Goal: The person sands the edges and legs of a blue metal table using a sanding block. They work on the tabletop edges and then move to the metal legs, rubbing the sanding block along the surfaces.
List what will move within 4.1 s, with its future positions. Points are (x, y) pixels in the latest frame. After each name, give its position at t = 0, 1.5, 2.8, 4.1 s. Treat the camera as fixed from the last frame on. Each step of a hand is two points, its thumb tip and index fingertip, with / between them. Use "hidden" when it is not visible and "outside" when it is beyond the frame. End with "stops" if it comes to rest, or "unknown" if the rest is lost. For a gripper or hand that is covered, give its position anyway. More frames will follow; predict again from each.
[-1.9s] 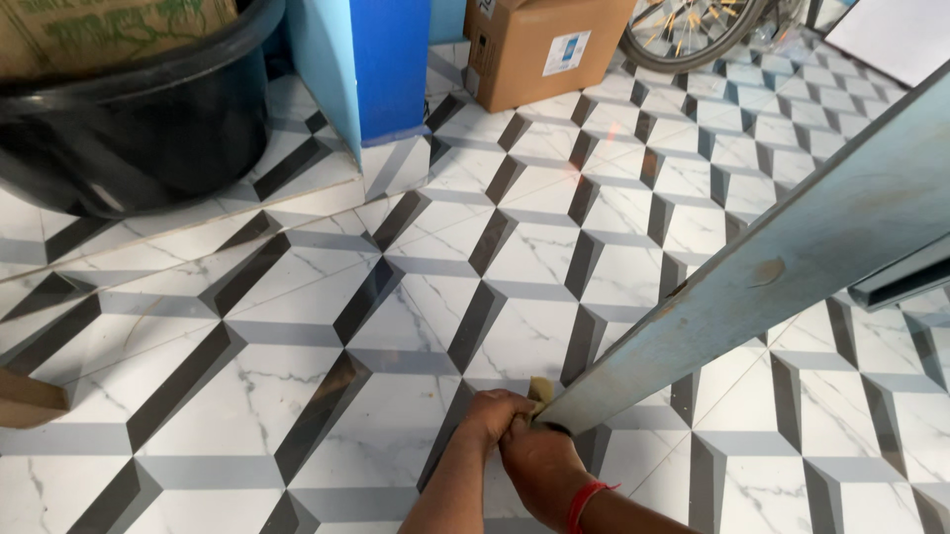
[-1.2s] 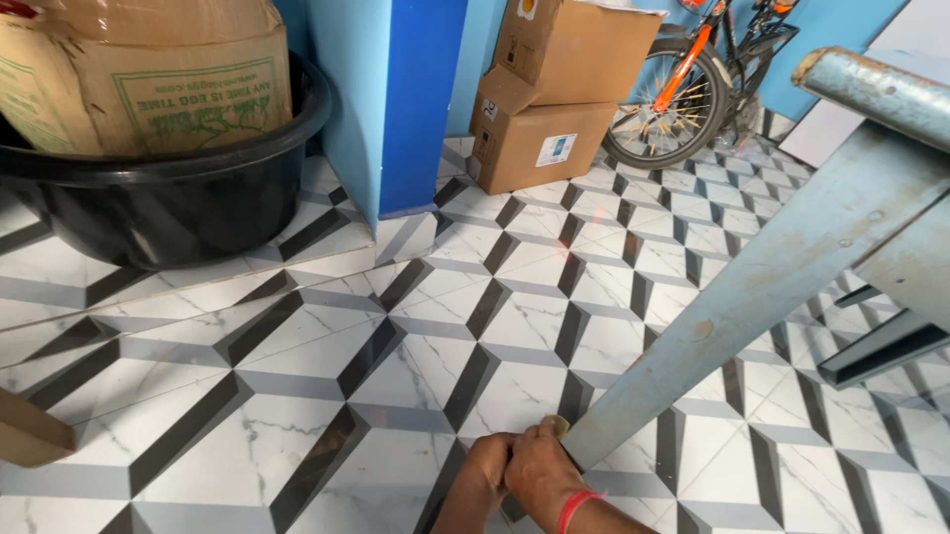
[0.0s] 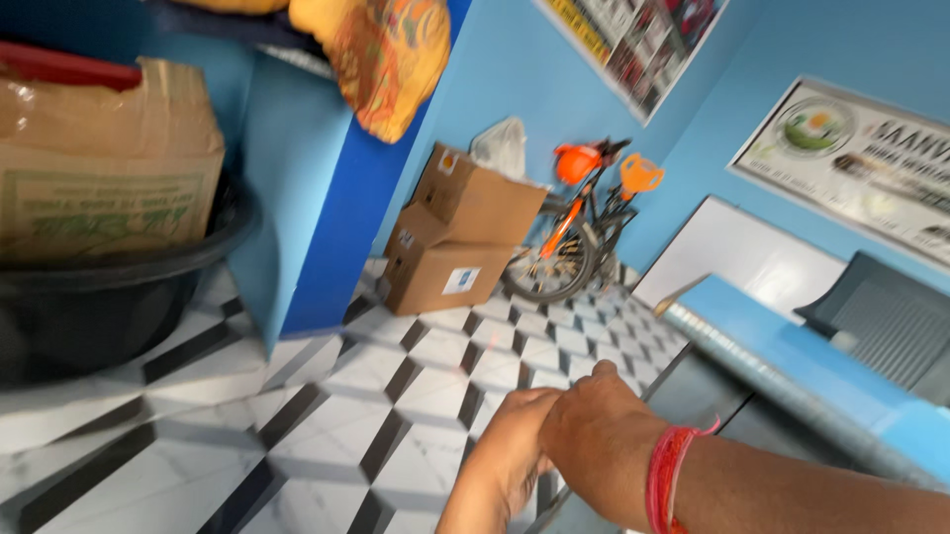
left hand: (568, 394)/(587, 407) (647, 320)/(687, 339) (672, 355)/(683, 357) (659, 332)/(676, 342)
right hand: (634, 496)/(606, 463) (719, 403)/(693, 374) (666, 388)/(626, 347) (655, 340)/(619, 325)

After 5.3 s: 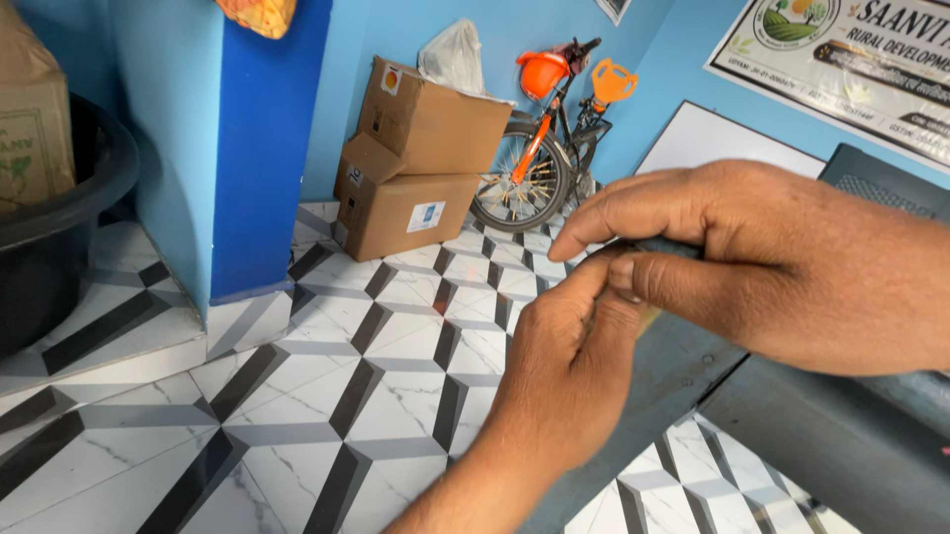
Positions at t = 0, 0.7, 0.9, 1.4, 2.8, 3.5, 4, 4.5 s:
yellowish sanding block: (646, 317) (631, 322) (627, 323) (618, 326) (603, 310) (657, 312) (674, 300) (694, 285)
left hand: (634, 277)/(657, 301) (629, 292)/(634, 328) (631, 292)/(636, 334) (633, 304)/(651, 290) (620, 305)/(621, 312) (680, 280)/(673, 278) (728, 336)/(704, 327) (693, 298)/(696, 312)
right hand: (627, 276)/(572, 273) (629, 313)/(584, 289) (637, 314)/(581, 293) (603, 293)/(552, 260) (621, 297)/(575, 276) (693, 227)/(647, 222) (731, 302)/(685, 294) (687, 236)/(652, 202)

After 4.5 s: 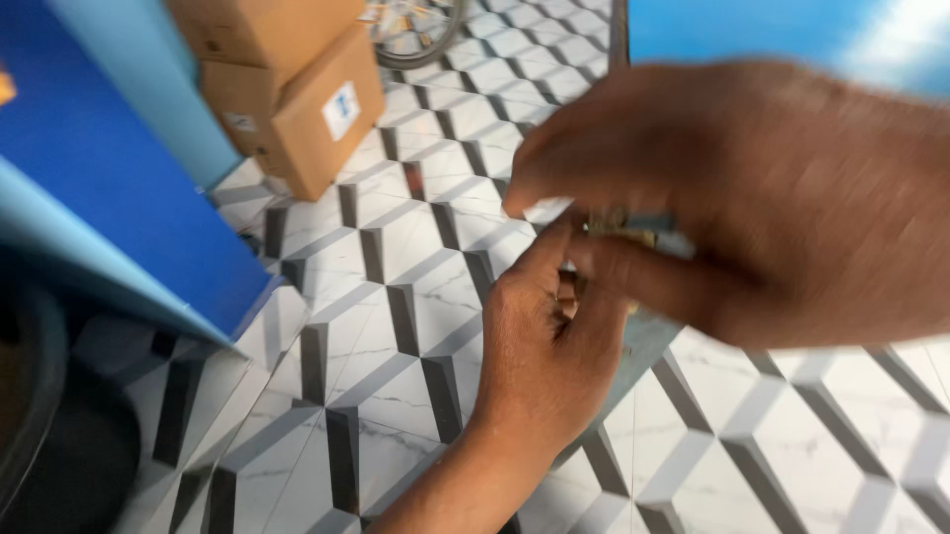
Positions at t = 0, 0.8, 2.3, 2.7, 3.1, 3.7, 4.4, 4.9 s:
yellowish sanding block: (612, 245) (560, 165) (603, 184) (577, 194) (601, 220) (621, 221) (559, 304) (548, 317)
left hand: (614, 265)/(623, 266) (562, 183)/(578, 154) (619, 217)/(586, 139) (585, 242)/(561, 152) (617, 251)/(589, 165) (614, 285)/(592, 208) (569, 323)/(553, 269) (556, 350)/(539, 298)
right hand: (585, 258)/(541, 210) (504, 186)/(515, 123) (588, 118)/(563, 115) (597, 175)/(575, 94) (561, 112)/(553, 78) (577, 101)/(555, 76) (578, 150)/(563, 113) (474, 347)/(464, 276)

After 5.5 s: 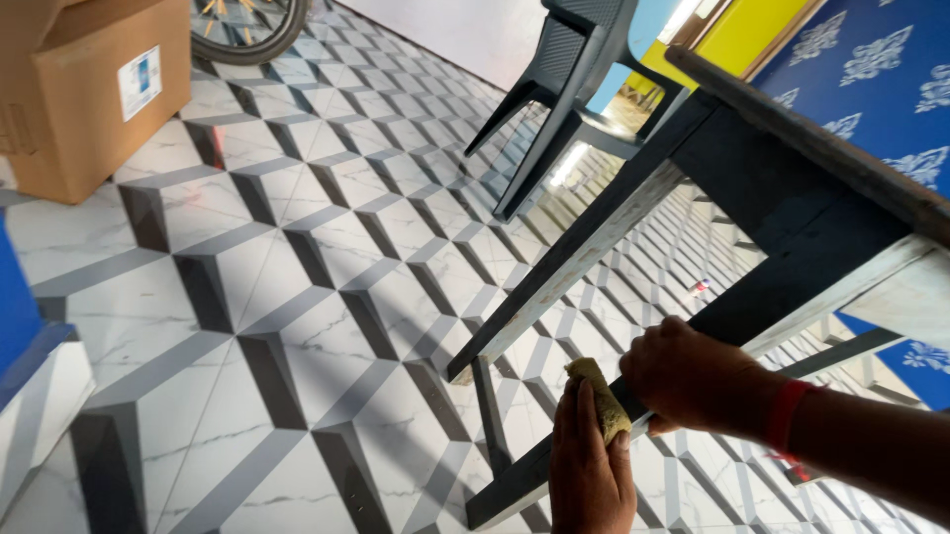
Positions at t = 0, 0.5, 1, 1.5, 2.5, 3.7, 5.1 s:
yellowish sanding block: (600, 398) (573, 421) (542, 444) (517, 464) (508, 464) (500, 480) (498, 481)
left hand: (620, 425)/(581, 378) (595, 445)/(559, 400) (562, 460)/(529, 422) (534, 477)/(504, 450) (526, 482)/(494, 456) (519, 485)/(490, 475) (513, 483)/(499, 479)
right hand: (646, 438)/(642, 371) (656, 443)/(654, 377) (614, 466)/(612, 402) (600, 473)/(610, 414) (564, 483)/(568, 435) (562, 496)/(559, 451) (559, 485)/(562, 450)

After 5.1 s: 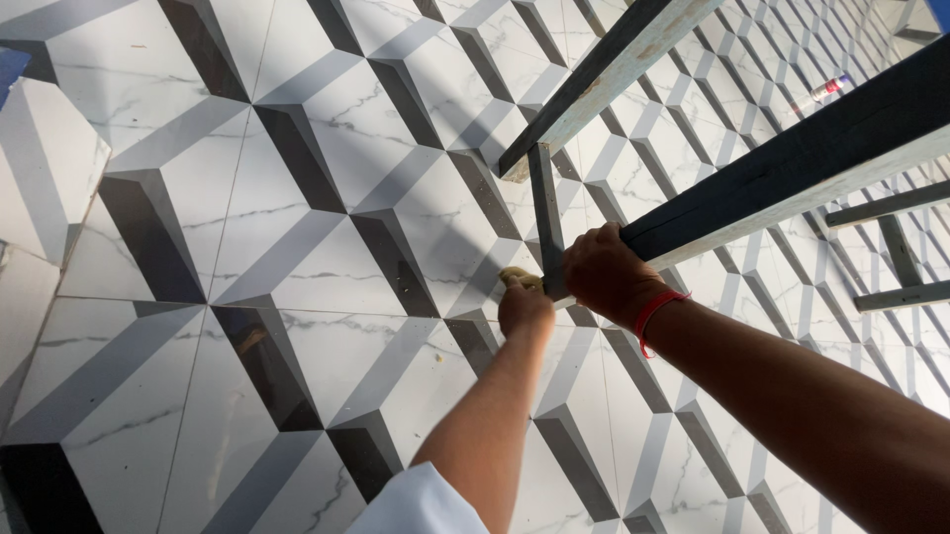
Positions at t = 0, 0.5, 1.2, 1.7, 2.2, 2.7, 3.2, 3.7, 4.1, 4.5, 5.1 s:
yellowish sanding block: (518, 279) (515, 280) (512, 285) (554, 251) (583, 214) (595, 207) (715, 117) outside outside outside outside
left hand: (533, 282)/(519, 278) (526, 287)/(516, 273) (525, 298)/(518, 290) (583, 285)/(553, 254) (570, 260)/(550, 239) (600, 258)/(565, 233) (701, 222)/(680, 153) (818, 152)/(848, 64) (903, 139)/outside (885, 149)/(942, 49) (860, 156)/outside
right hand: (583, 290)/(596, 257) (579, 299)/(587, 254) (578, 294)/(592, 258) (597, 273)/(606, 252) (568, 265)/(566, 237) (571, 266)/(580, 227) (724, 194)/(693, 125) outside outside outside outside

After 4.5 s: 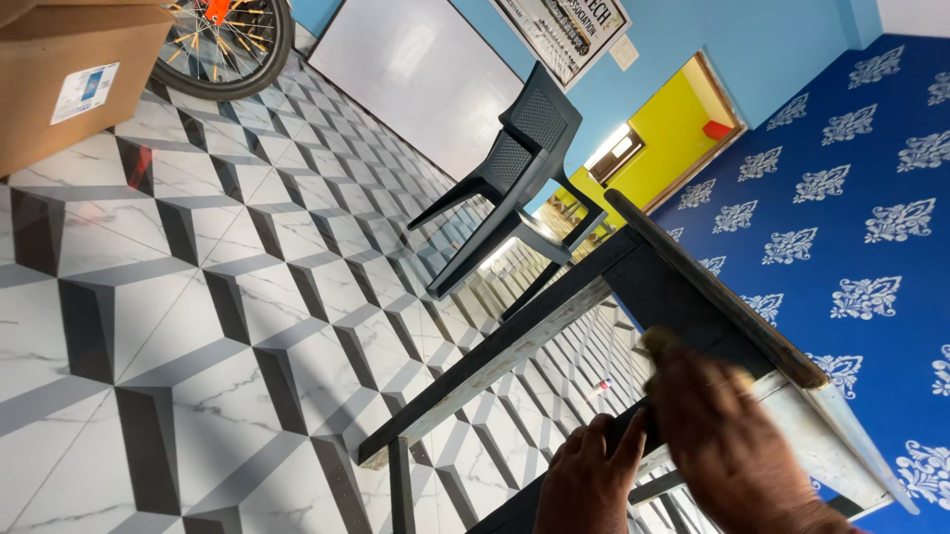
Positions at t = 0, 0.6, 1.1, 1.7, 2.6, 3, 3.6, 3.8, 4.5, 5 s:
yellowish sanding block: (668, 353) (652, 353) (668, 326) (669, 355) (677, 303) (684, 257) (664, 206) (676, 221) (632, 211) (617, 211)
left hand: (637, 468)/(640, 409) (623, 482)/(641, 411) (673, 474)/(676, 428) (678, 473)/(670, 409) (668, 459)/(676, 398) (645, 469)/(654, 415) (682, 444)/(691, 386) (674, 455)/(688, 393) (647, 456)/(640, 394) (585, 374)/(559, 301)
right hand: (680, 415)/(663, 358) (672, 424)/(651, 365) (603, 410)/(605, 378) (672, 434)/(671, 383) (679, 367)/(677, 309) (683, 326)/(678, 259) (668, 261)/(667, 201) (686, 298)/(679, 223) (637, 279)/(627, 220) (619, 269)/(616, 215)

